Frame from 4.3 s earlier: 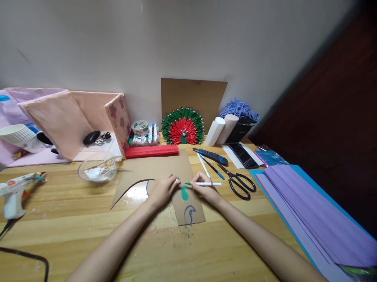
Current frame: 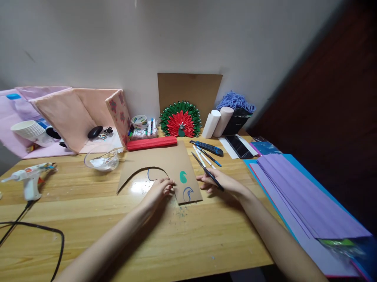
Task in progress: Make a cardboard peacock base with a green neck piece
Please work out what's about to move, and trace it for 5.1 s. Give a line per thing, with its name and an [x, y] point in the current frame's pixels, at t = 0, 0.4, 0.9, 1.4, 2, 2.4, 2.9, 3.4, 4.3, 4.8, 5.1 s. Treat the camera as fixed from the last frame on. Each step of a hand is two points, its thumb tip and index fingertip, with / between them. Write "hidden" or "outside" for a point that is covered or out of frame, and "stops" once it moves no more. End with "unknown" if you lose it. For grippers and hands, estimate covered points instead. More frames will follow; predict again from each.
large brown cardboard sheet with arch cutout: [160, 160] [162, 156] [174, 140] [152, 110] [160, 149] [160, 194] [151, 189] [166, 192] [165, 194] stops
black scissors: [209, 172] [209, 171] [222, 164] [218, 171] [236, 161] [230, 159] [198, 174] [197, 171] [201, 170] stops
left hand: [174, 179]/[173, 182] [187, 177]/[187, 176] [178, 181]/[184, 170] [182, 154]/[182, 151] [197, 207]/[200, 192] [149, 167]/[149, 169] [136, 169]/[136, 168] [147, 174]/[146, 172] stops
right hand: [200, 177]/[204, 178] [200, 174]/[204, 177] [226, 161]/[212, 171] [217, 168]/[203, 175] [218, 160]/[221, 161] [217, 156]/[220, 159] [200, 169]/[191, 180] [198, 165]/[192, 178] [200, 164]/[197, 178] [205, 162]/[198, 179] [203, 164]/[200, 178]

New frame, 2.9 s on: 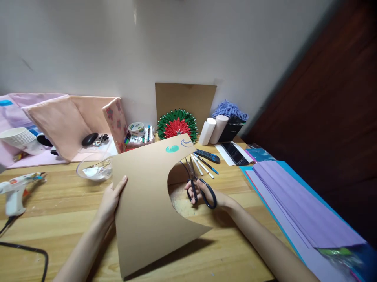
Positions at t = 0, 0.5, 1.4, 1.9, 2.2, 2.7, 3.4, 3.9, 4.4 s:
large brown cardboard sheet with arch cutout: [147, 200] [162, 203] [162, 205] [161, 207] [161, 207] [156, 211] [152, 213] [147, 212] [145, 214]
left hand: [131, 179]/[132, 178] [143, 184]/[142, 182] [143, 184]/[143, 182] [144, 185]/[144, 183] [143, 184]/[144, 182] [140, 186]/[139, 180] [138, 184]/[137, 181] [135, 185]/[133, 179] [135, 187]/[134, 179]
right hand: [197, 178]/[188, 190] [195, 174]/[189, 187] [197, 174]/[194, 188] [202, 171]/[196, 189] [200, 173]/[197, 188] [203, 169]/[197, 190] [205, 173]/[197, 193] [201, 178]/[199, 195] [202, 176]/[196, 197]

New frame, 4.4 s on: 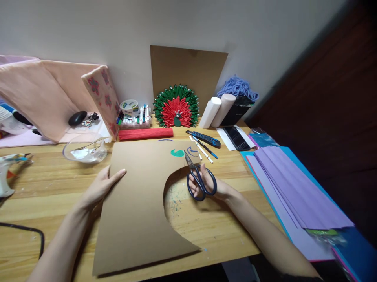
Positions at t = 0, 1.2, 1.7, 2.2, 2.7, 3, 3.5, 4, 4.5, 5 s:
large brown cardboard sheet with arch cutout: [140, 197] [145, 198] [135, 203] [144, 197] [139, 193] [137, 191] [137, 198] [136, 195] [135, 187] [135, 192]
black scissors: [196, 172] [197, 166] [194, 168] [198, 162] [194, 159] [195, 157] [191, 158] [194, 154] [188, 156] [192, 155]
left hand: [128, 171]/[128, 162] [131, 168]/[132, 160] [126, 171]/[128, 163] [136, 165]/[137, 160] [130, 164]/[131, 158] [127, 163]/[129, 156] [127, 167]/[129, 160] [126, 165]/[128, 161] [123, 163]/[123, 160] [125, 166]/[125, 162]
right hand: [201, 161]/[194, 182] [199, 153]/[195, 174] [202, 154]/[189, 179] [203, 145]/[195, 170] [198, 143]/[189, 170] [199, 143]/[187, 170] [193, 141]/[185, 169] [188, 144]/[190, 159] [186, 170]/[189, 154] [191, 164]/[192, 153]

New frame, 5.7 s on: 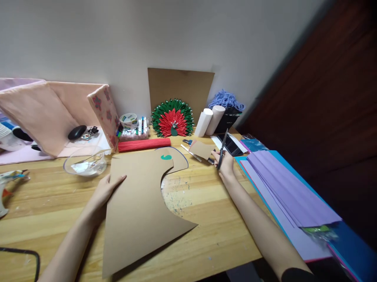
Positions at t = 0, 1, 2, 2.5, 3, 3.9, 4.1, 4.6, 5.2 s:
large brown cardboard sheet with arch cutout: [138, 202] [144, 203] [136, 134] [116, 138] [125, 143] [122, 144] [121, 141] [124, 136] [122, 130]
black scissors: [222, 153] [207, 159] [218, 158] [192, 176] [193, 175] [194, 176] [193, 176] [193, 178] [190, 176]
small square cardboard piece: [202, 150] [215, 164] stops
left hand: [130, 176]/[127, 174] [137, 179]/[137, 174] [188, 153]/[186, 152] [156, 135]/[157, 135] [164, 142]/[165, 142] [163, 142]/[164, 142] [162, 141]/[163, 140] [164, 141]/[163, 139] [162, 139]/[161, 136]
right hand: [212, 150]/[217, 154] [201, 157]/[202, 161] [206, 156]/[212, 157] [202, 172]/[183, 180] [203, 170]/[184, 181] [201, 174]/[187, 182] [199, 174]/[187, 183] [205, 177]/[187, 186] [200, 176]/[187, 187]

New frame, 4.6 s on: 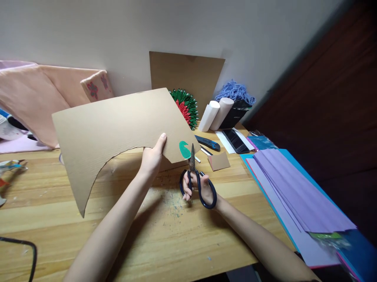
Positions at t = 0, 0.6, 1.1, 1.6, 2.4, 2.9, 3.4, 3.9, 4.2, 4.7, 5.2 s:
large brown cardboard sheet with arch cutout: [121, 128] [119, 121] [126, 120] [126, 117] [130, 116] [130, 114] [129, 113] [129, 116] [128, 115] [128, 114] [121, 115]
black scissors: [195, 177] [192, 174] [191, 179] [190, 180] [188, 183] [187, 184] [186, 184] [189, 182] stops
right hand: [209, 177]/[188, 184] [204, 176]/[189, 185] [201, 182]/[185, 188] [198, 186]/[187, 192] [198, 187]/[185, 194] [196, 190]/[186, 196] [194, 192]/[185, 196] [200, 188]/[186, 194] [198, 189]/[187, 194] [197, 190]/[186, 193] [208, 189]/[185, 192]

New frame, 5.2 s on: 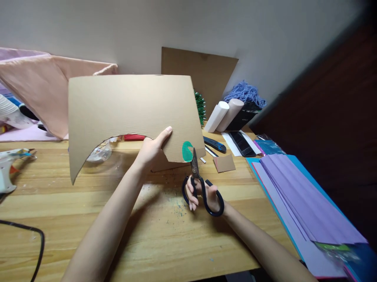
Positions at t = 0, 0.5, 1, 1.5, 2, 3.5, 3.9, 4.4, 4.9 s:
large brown cardboard sheet with arch cutout: [133, 110] [112, 102] [102, 99] [123, 114] [132, 111] [135, 111] [130, 110] [126, 110] [120, 113]
black scissors: [198, 182] [196, 184] [207, 169] [196, 183] [194, 189] [193, 187] [195, 187] stops
left hand: [172, 129]/[172, 129] [155, 121]/[157, 117] [154, 120]/[156, 120] [172, 129]/[171, 126] [172, 137]/[173, 136] [173, 134]/[175, 131] [175, 132]/[175, 131] [177, 133]/[176, 130] [174, 131]/[176, 128]
right hand: [217, 190]/[192, 192] [217, 194]/[192, 196] [221, 172]/[196, 178] [212, 190]/[189, 195] [210, 195]/[191, 203] [201, 200]/[195, 198] [214, 195]/[193, 199] [215, 194]/[195, 198] [210, 195]/[194, 196]

